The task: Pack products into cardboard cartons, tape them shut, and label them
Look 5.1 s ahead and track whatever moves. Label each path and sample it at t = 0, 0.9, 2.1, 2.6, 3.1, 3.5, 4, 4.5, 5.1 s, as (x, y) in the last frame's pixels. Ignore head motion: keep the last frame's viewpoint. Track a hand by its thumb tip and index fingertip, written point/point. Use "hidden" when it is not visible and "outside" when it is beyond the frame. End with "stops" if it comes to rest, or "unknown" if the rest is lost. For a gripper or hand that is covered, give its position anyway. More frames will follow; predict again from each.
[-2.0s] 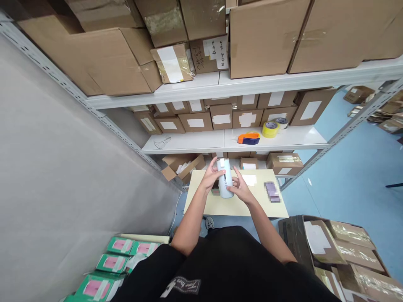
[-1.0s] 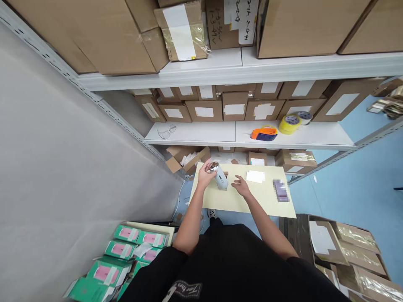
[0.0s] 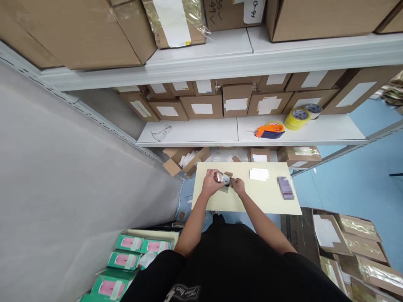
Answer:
small green and white product box: (226, 185) (224, 182) (225, 182) (222, 181) (205, 169) (203, 166) (206, 168) stops
orange and blue tape dispenser: (270, 130) (270, 130) (270, 130) (270, 130) (270, 130) (270, 130) (270, 130) (264, 129) (250, 165)
left hand: (221, 182)/(219, 172) (222, 179)/(221, 176) (223, 185)/(224, 182) (221, 182)/(219, 175) (201, 169)/(201, 164) (204, 166)/(200, 158) (245, 164)/(241, 153) (230, 170)/(224, 160) (220, 179)/(219, 171)
right hand: (232, 181)/(233, 185) (231, 181)/(230, 181) (228, 188)/(228, 181) (225, 182)/(224, 180) (205, 168)/(206, 166) (220, 175)/(222, 166) (272, 148)/(274, 135) (266, 136)/(264, 131) (252, 173)/(251, 171)

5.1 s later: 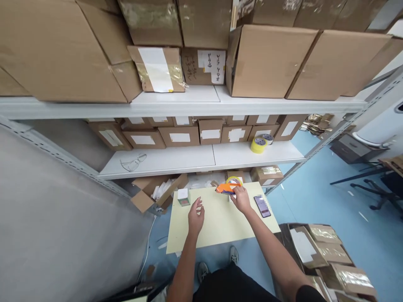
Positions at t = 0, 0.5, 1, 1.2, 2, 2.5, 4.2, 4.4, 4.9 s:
orange and blue tape dispenser: (229, 187) (246, 215) (250, 217) (254, 218) stops
left hand: (202, 206)/(200, 198) (197, 220)/(195, 213) (218, 224)/(213, 220) (215, 237)/(209, 230) unknown
right hand: (232, 194)/(231, 193) (250, 221)/(249, 218) (248, 214)/(247, 210) (237, 216)/(235, 209) outside unknown

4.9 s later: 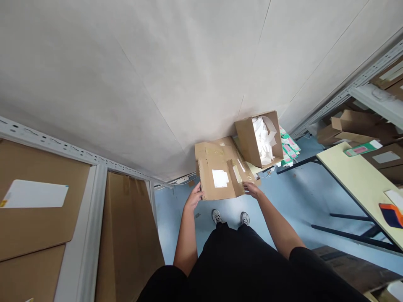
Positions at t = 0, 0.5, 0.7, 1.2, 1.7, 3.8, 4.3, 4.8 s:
brown carton with white label: (220, 172) (223, 181) (234, 186) (326, 179) (395, 183) outside outside (391, 159)
left hand: (206, 194)/(203, 181) (209, 209)/(200, 194) (217, 219)/(204, 200) (290, 222)/(269, 191) (356, 187)/(341, 169) outside unknown

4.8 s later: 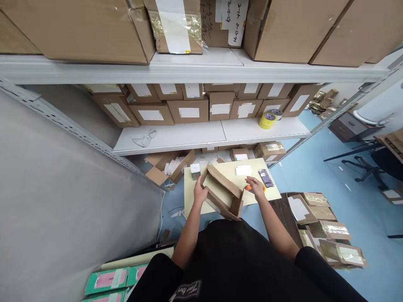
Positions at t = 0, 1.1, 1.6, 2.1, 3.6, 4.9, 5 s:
brown carton with white label: (222, 192) (225, 192) (222, 190) (220, 188) (221, 191) (234, 190) (235, 190)
left hand: (207, 186)/(201, 174) (206, 202)/(204, 189) (208, 203)/(208, 182) (203, 184)/(201, 177) (204, 191)/(203, 188) (224, 192)/(216, 189) (226, 191)/(218, 188)
right hand: (248, 180)/(246, 178) (244, 185)/(243, 185) (237, 187)/(241, 184) (238, 190)/(236, 187) (249, 186)/(250, 177) (273, 193)/(269, 188) unknown

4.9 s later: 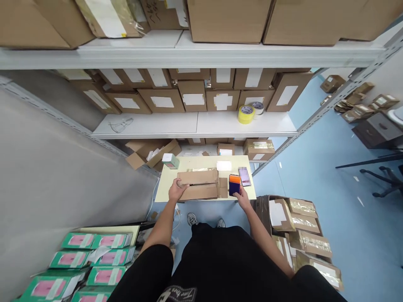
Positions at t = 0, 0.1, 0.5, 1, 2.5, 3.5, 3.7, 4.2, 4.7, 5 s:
orange and blue tape dispenser: (234, 185) (229, 185) (206, 185) stops
left hand: (188, 185)/(180, 181) (189, 184)/(182, 180) (186, 183)/(183, 181) (196, 176)/(196, 173) (170, 183)/(169, 185) unknown

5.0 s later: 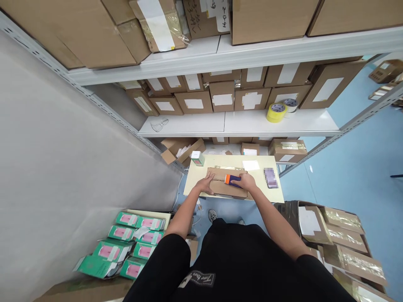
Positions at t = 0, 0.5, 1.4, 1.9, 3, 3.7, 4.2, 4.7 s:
orange and blue tape dispenser: (234, 180) (233, 181) (267, 185) (262, 186) stops
brown carton with white label: (227, 182) (227, 182) (227, 182) (227, 183) (222, 181) (220, 188) (222, 173) (223, 176)
left hand: (214, 194)/(214, 175) (209, 174)/(210, 178) (208, 175)/(208, 178) (208, 175)/(209, 178) (204, 175)/(204, 178) (198, 175)/(198, 177) (203, 175)/(201, 175) (209, 182)/(206, 178)
right hand: (231, 181)/(239, 181) (231, 181)/(238, 181) (264, 185)/(273, 187) (257, 187)/(264, 183) (244, 181)/(243, 181) (242, 173)/(242, 178) (243, 174)/(242, 171) (237, 181)/(239, 179)

